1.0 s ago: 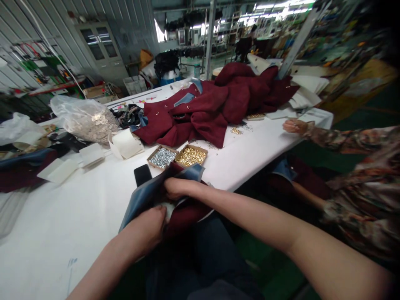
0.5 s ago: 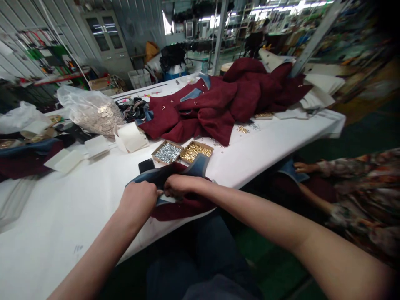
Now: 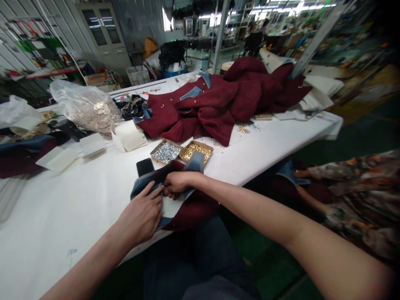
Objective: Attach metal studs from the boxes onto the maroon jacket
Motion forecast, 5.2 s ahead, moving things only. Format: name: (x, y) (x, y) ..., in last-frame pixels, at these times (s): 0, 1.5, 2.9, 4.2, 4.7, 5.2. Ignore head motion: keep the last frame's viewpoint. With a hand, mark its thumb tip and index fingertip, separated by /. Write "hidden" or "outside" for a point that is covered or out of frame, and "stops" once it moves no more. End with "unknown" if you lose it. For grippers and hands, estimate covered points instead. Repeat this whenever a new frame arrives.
left hand: (164, 213)/(165, 210) (171, 223)/(168, 203) (169, 225)/(163, 205) (160, 184)/(159, 169) (159, 181)/(164, 171) (162, 183)/(162, 169)
right hand: (169, 192)/(168, 196) (165, 196)/(166, 195) (164, 195)/(161, 194) (167, 188)/(169, 184) (169, 179)/(168, 180) unknown

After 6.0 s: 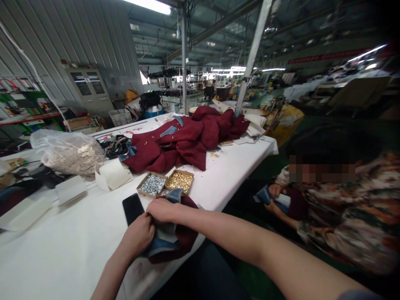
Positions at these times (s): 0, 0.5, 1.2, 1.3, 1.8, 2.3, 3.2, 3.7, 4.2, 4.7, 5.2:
maroon jacket with blue denim trim: (170, 229) (169, 230) (171, 232) (173, 232) (174, 233) (171, 239) (171, 236) (172, 236) stops
left hand: (152, 223)/(155, 225) (149, 226)/(144, 231) (150, 230)/(150, 224) (149, 230)/(151, 227) (148, 235)/(153, 228) (142, 223)/(150, 227) (156, 218)/(158, 215) (157, 214)/(158, 219) (154, 209)/(155, 217) (157, 184)/(156, 186) unknown
right hand: (155, 217)/(154, 216) (154, 218)/(152, 219) (156, 221)/(152, 218) (154, 221)/(150, 219) (157, 220)/(153, 223) (161, 223)/(156, 226) (161, 221)/(157, 225) (161, 220)/(158, 225) (162, 221)/(156, 221) (165, 220)/(158, 221) unknown

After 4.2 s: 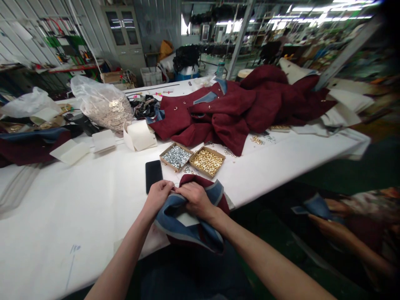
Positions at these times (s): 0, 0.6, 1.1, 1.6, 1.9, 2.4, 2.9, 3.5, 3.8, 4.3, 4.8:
maroon jacket with blue denim trim: (191, 214) (192, 212) (190, 211) (187, 210) (192, 219) (206, 228) (212, 234) (226, 254) (237, 261) (237, 262) (246, 268)
left hand: (175, 183)/(174, 190) (183, 158)/(181, 160) unknown

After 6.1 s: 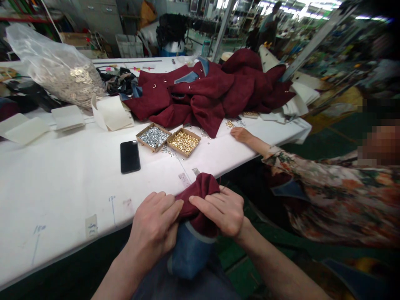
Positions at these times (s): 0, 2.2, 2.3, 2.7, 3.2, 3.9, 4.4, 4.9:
maroon jacket with blue denim trim: (195, 223) (195, 194) (190, 194) (188, 193) (189, 191) (196, 202) (205, 222) (209, 231)
small gold metal stud: hidden hidden hidden hidden hidden (191, 147) (197, 186) (202, 191)
right hand: (202, 207)/(191, 198) (186, 179)/(192, 180) (187, 178)/(191, 178) (187, 175)/(190, 177) (187, 175)/(190, 177) (203, 177)/(196, 178) (212, 193)/(203, 189) (214, 196)/(205, 192)

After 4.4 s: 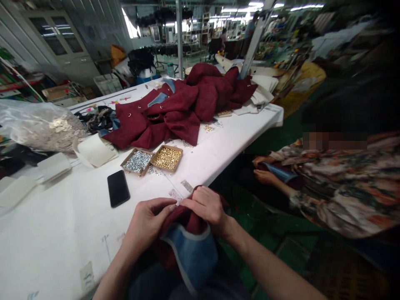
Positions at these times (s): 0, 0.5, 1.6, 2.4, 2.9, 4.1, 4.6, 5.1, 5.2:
maroon jacket with blue denim trim: (188, 240) (190, 250) (188, 256) (187, 261) (187, 257) hidden hidden (173, 222) (175, 225)
small gold metal stud: (177, 203) (179, 208) (178, 214) (180, 214) (176, 213) hidden hidden hidden hidden
left hand: (176, 205)/(178, 203) (176, 210)/(182, 207) (176, 216)/(180, 215) (169, 223)/(182, 215) (169, 226)/(185, 228) unknown
right hand: (188, 208)/(182, 205) (188, 211)/(183, 209) (187, 218)/(182, 215) (188, 214)/(182, 214) (186, 211)/(180, 211) unknown

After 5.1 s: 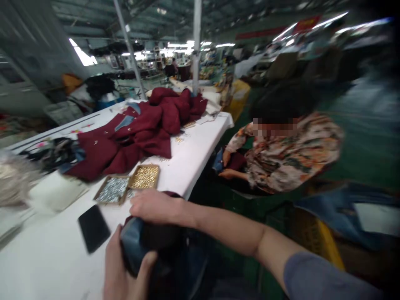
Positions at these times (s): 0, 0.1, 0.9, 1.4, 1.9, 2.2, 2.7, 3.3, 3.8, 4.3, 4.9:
maroon jacket with blue denim trim: (159, 242) (163, 245) (151, 240) (150, 236) (151, 236) (150, 237) (149, 235) (150, 235) (147, 238) (148, 235) (147, 234)
left hand: (144, 247)/(115, 228) (140, 246)/(111, 230) (115, 237)/(114, 217) (127, 258)/(119, 227) (128, 246)/(119, 229) (140, 251)/(119, 231) (120, 255)/(116, 231) (125, 252)/(112, 232) (122, 252)/(107, 234) (130, 253)/(104, 241) (118, 253)/(121, 255)
right hand: (137, 211)/(139, 215) (134, 211)/(136, 214) (140, 215)/(140, 212) (142, 236)/(146, 221) (145, 238)/(140, 224) (144, 239)/(144, 229) (147, 225)/(141, 231) (134, 227)/(134, 233) (138, 227)/(134, 236) (137, 226)/(137, 230) (137, 233)/(136, 235)

